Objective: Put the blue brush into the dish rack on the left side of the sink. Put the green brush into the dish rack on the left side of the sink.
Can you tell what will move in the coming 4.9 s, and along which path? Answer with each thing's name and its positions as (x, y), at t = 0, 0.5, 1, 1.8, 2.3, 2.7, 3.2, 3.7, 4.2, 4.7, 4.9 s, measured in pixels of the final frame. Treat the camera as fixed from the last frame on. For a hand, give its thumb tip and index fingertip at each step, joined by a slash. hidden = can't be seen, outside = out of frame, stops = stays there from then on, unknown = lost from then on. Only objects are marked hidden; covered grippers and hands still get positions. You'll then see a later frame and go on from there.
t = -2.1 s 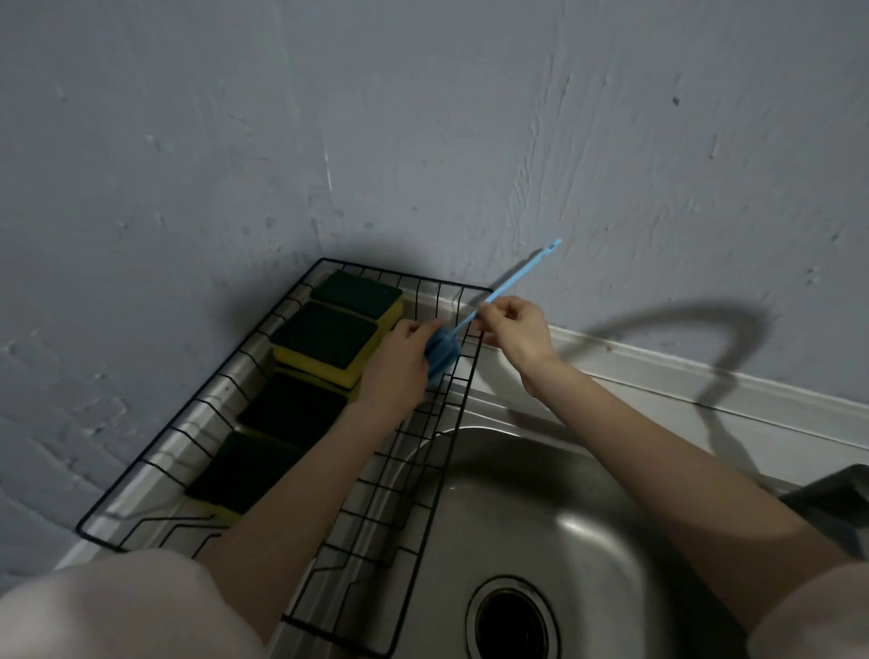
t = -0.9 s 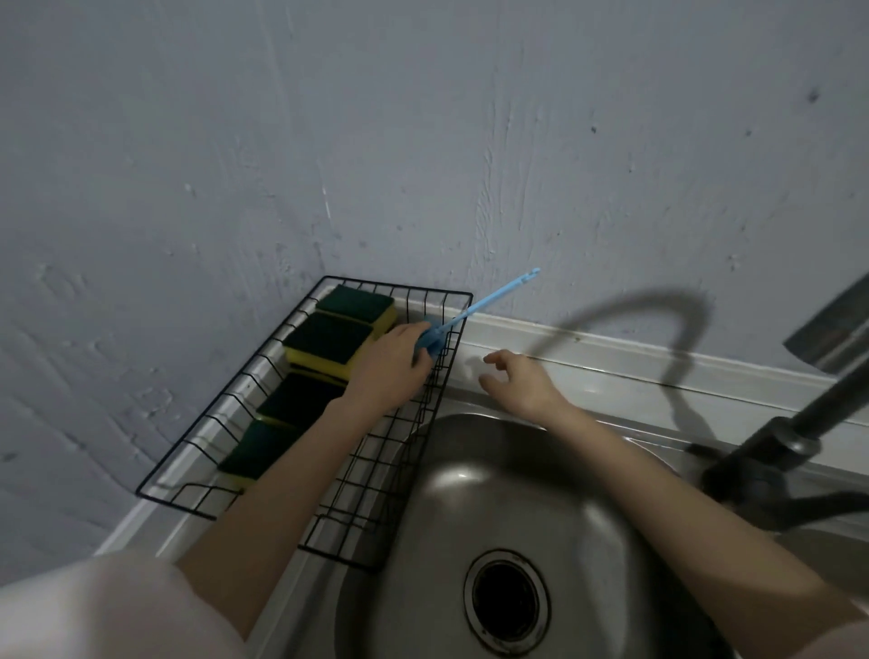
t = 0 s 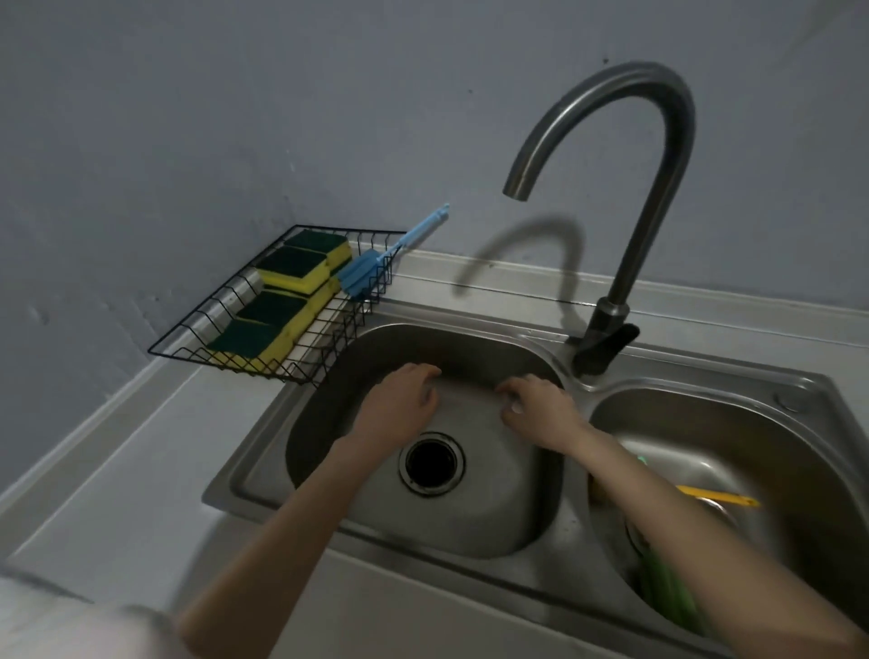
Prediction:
green sponge brush: (660, 571) (660, 571) (660, 571) (676, 549) (691, 556) (700, 542) (580, 472) (413, 388) (320, 290) (329, 232) (347, 234)
left hand: (438, 387)/(441, 363) (579, 448)/(578, 429) (663, 515)/(645, 512) (697, 561)/(669, 568) (713, 546)/(680, 561) (717, 533)/(692, 555) (584, 485)/(570, 491) (398, 416)/(398, 395) (294, 314)/(304, 296) (302, 260)/(308, 240) (323, 264)/(328, 246)
right hand: (503, 407)/(496, 382) (626, 463)/(616, 440) (663, 504)/(657, 491) (666, 532)/(663, 531) (674, 524)/(665, 521) (674, 513)/(685, 527) (570, 444)/(574, 434) (420, 364)/(420, 368) (329, 260)/(327, 270) (327, 208)/(334, 211) (347, 211)/(350, 216)

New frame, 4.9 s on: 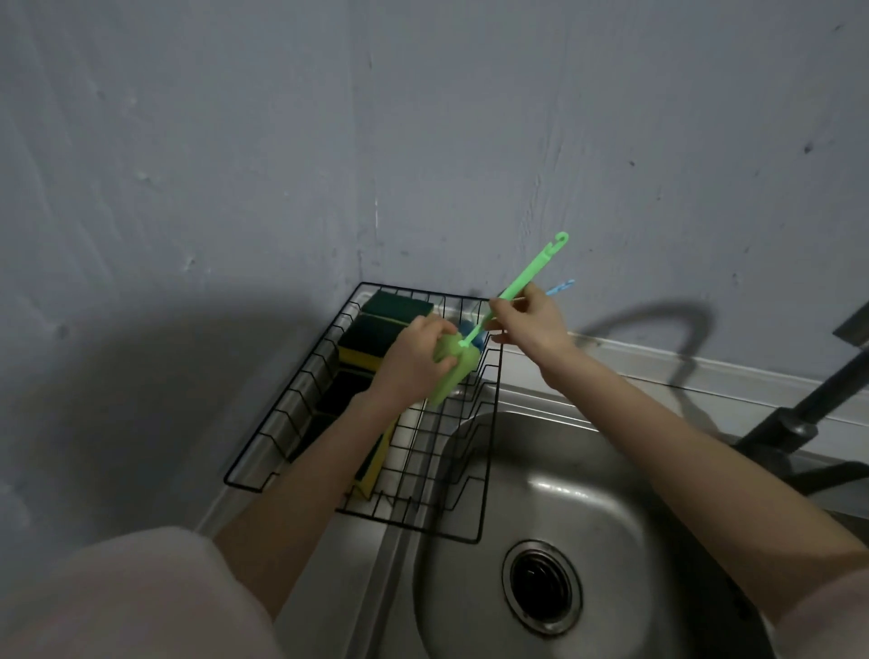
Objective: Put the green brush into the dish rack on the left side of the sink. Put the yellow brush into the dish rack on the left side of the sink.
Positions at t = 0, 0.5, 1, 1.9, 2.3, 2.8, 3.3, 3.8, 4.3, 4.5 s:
green sponge brush: (485, 322) (496, 348) (493, 353) stops
left hand: (453, 358)/(452, 333) (456, 370)/(459, 347) (456, 370)/(452, 339) (549, 453)/(535, 418) (708, 560)/(677, 519) outside/(827, 578) (859, 619)/(822, 581) (816, 631)/(788, 574) (816, 639)/(788, 587) (840, 644)/(803, 588)
right hand: (493, 297)/(497, 304) (506, 333)/(506, 337) (505, 350)/(505, 355) (610, 462)/(602, 431) (766, 561)/(737, 526) outside outside/(847, 591) (841, 613)/(810, 596) (851, 607)/(833, 592) (863, 608)/outside

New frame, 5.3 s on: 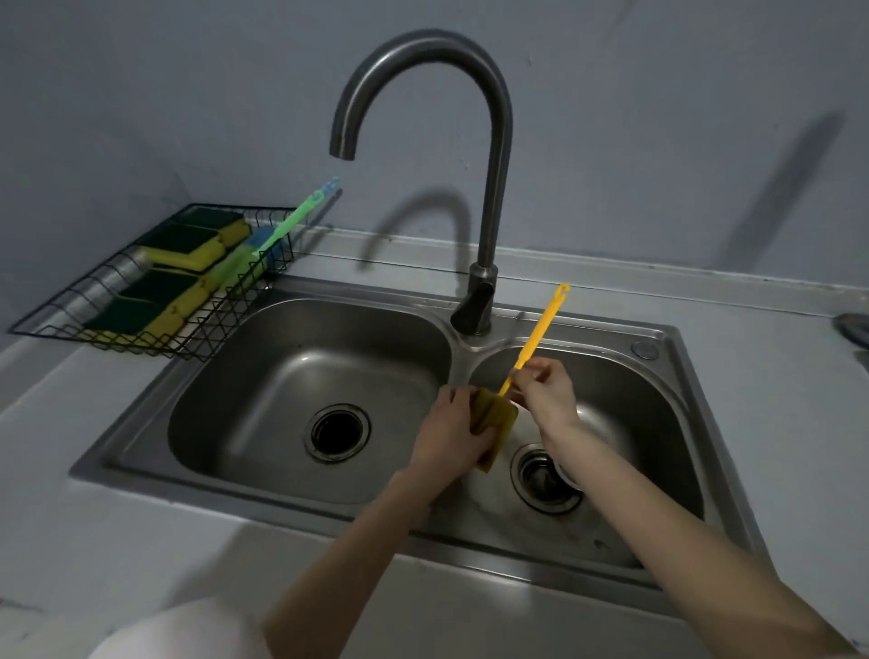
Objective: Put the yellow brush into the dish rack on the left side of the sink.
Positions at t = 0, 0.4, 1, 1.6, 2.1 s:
yellow sponge brush: (512, 378) (378, 373) (166, 270) (51, 198) (123, 208)
left hand: (490, 421)/(473, 384) (386, 416)/(373, 379) (248, 334)/(245, 297) (149, 265)/(158, 235) (191, 277)/(201, 256)
right hand: (509, 373)/(518, 364) (413, 365)/(416, 360) (287, 279)/(283, 276) (212, 211)/(198, 216) (243, 236)/(251, 236)

